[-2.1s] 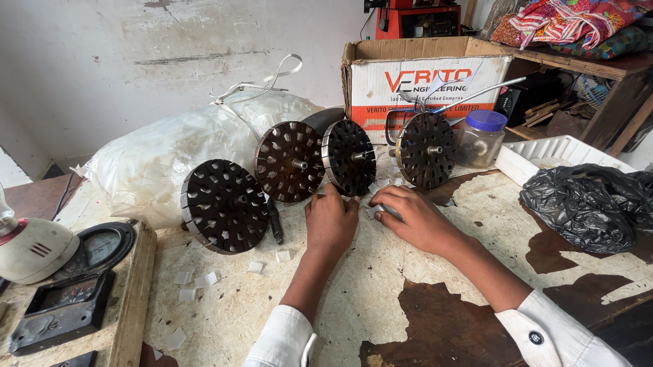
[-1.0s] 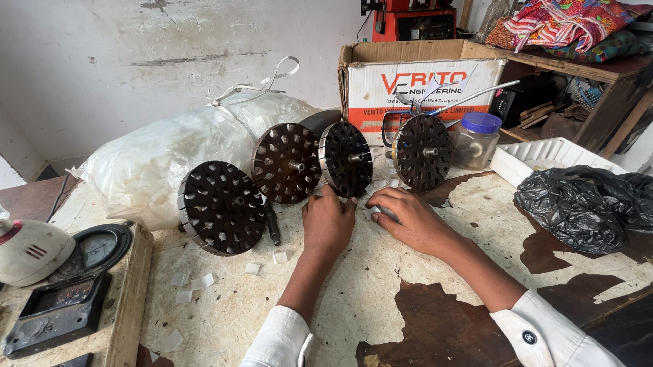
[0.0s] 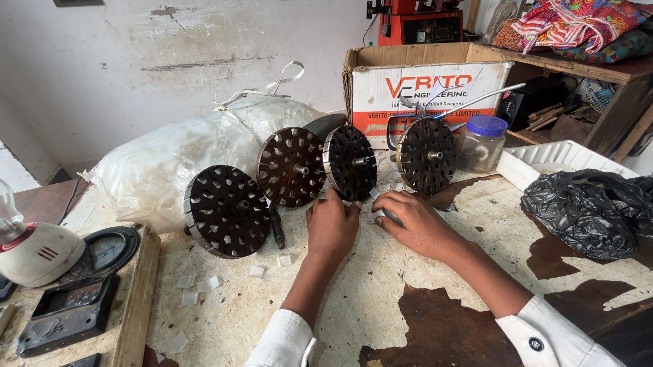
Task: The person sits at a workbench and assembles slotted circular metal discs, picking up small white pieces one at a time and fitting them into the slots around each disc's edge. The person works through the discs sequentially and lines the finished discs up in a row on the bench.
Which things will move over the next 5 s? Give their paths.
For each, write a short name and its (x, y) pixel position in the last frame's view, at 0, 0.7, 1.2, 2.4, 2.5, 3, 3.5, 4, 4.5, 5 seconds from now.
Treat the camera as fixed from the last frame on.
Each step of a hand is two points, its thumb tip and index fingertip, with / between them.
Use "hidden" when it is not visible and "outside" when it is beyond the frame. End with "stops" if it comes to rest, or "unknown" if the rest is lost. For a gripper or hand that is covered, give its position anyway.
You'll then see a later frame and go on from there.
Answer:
left hand: (357, 205)/(341, 204) (358, 205)/(341, 205) (347, 190)/(346, 218) (368, 205)/(364, 198) (366, 207)/(365, 200) (364, 210)/(369, 202) (372, 214)/(371, 197) (370, 214)/(370, 198) (378, 209)/(371, 200) (373, 203)/(370, 215)
right hand: (377, 220)/(376, 210) (380, 209)/(390, 210) (387, 204)/(377, 197) (377, 217)/(372, 193) (376, 220)/(374, 200) (380, 214)/(376, 204) (379, 211)/(380, 196) (383, 217)/(380, 198) (385, 215)/(385, 199) (383, 215)/(381, 188)

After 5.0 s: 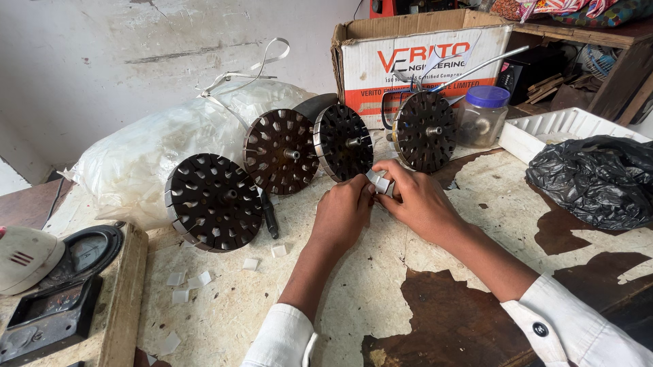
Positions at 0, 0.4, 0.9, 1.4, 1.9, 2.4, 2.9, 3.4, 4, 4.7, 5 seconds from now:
small white plastic piece: (380, 182) (380, 185) (377, 189) (376, 193) (377, 197) hidden hidden hidden hidden hidden hidden
left hand: (370, 185)/(367, 198) (371, 188)/(369, 195) (374, 190)/(368, 188) (368, 194)/(368, 185) (367, 201)/(369, 185) (379, 196)/(375, 193) (390, 164)/(385, 164) (394, 148)/(387, 157) (402, 156)/(383, 168) (386, 150)/(377, 167) (387, 149)/(378, 168)
right hand: (381, 197)/(378, 170) (382, 200)/(381, 176) (383, 199)/(377, 179) (383, 201)/(378, 186) (380, 208)/(378, 190) (383, 206)/(380, 190) (382, 195)/(382, 177) (394, 184)/(381, 171) (391, 195)/(395, 197) (387, 184)/(395, 163) (389, 185)/(385, 172)

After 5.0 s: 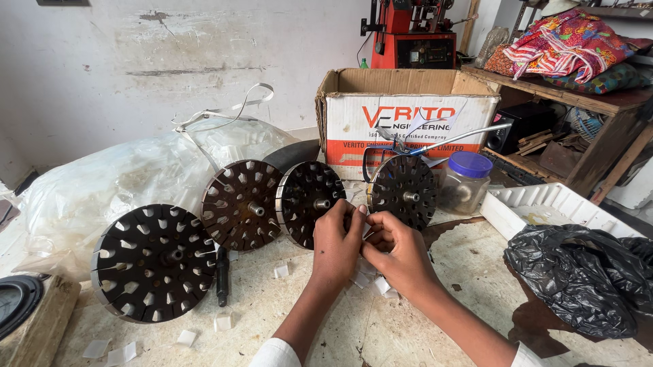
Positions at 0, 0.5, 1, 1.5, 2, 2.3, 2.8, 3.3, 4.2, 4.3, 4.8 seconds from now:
dark slotted metal disc with brass-tinted rim: (402, 193) (402, 193) (401, 195) (385, 205) stops
small white plastic piece: hidden (369, 219) (412, 190) (387, 207) (376, 179) (374, 183) (368, 184) (366, 181) (379, 178) stops
left hand: (363, 206)/(354, 224) (366, 206)/(366, 212) (389, 225)/(373, 202) (360, 207)/(353, 198) (363, 199)/(362, 180) (363, 202)/(362, 180) (362, 200)/(363, 179) (362, 198)/(364, 179) (375, 202)/(370, 177) stops
right hand: (363, 244)/(361, 229) (374, 228)/(370, 217) (417, 197)/(416, 190) (393, 214)/(393, 209) (381, 185)/(381, 176) (380, 188)/(379, 178) (373, 185)/(371, 178) (372, 185)/(373, 181) (386, 182)/(383, 176) stops

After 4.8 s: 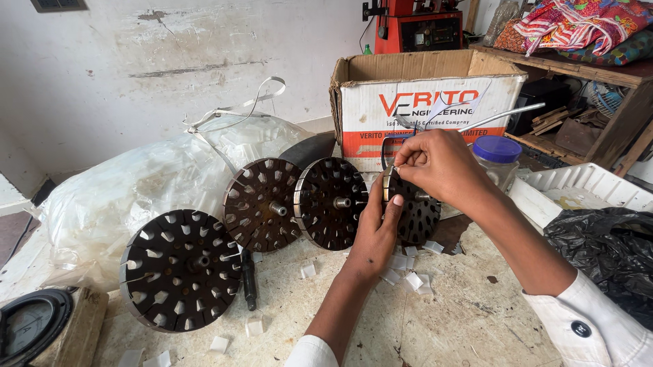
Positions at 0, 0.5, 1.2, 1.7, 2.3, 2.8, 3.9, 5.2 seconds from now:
black slotted metal disc with silver rim: (331, 204) (331, 204) (331, 204) (331, 204) (331, 204) (349, 200) (345, 208) (347, 208)
small white plastic piece: (396, 168) (401, 174) (410, 164) (401, 161) (402, 161) (381, 136) (333, 171) (335, 170)
left hand: (399, 194)/(389, 170) (394, 194)/(386, 177) (386, 196)/(367, 165) (386, 199)/(381, 165) (386, 198)/(380, 165) (333, 168)/(322, 141) (320, 166)/(326, 173) (325, 166)/(332, 173)
right hand: (403, 169)/(402, 165) (408, 175)/(409, 171) (416, 167)/(414, 161) (404, 161)/(404, 155) (406, 163)/(408, 157) (386, 138)/(386, 133) (339, 176)/(341, 170) (339, 173)/(342, 169)

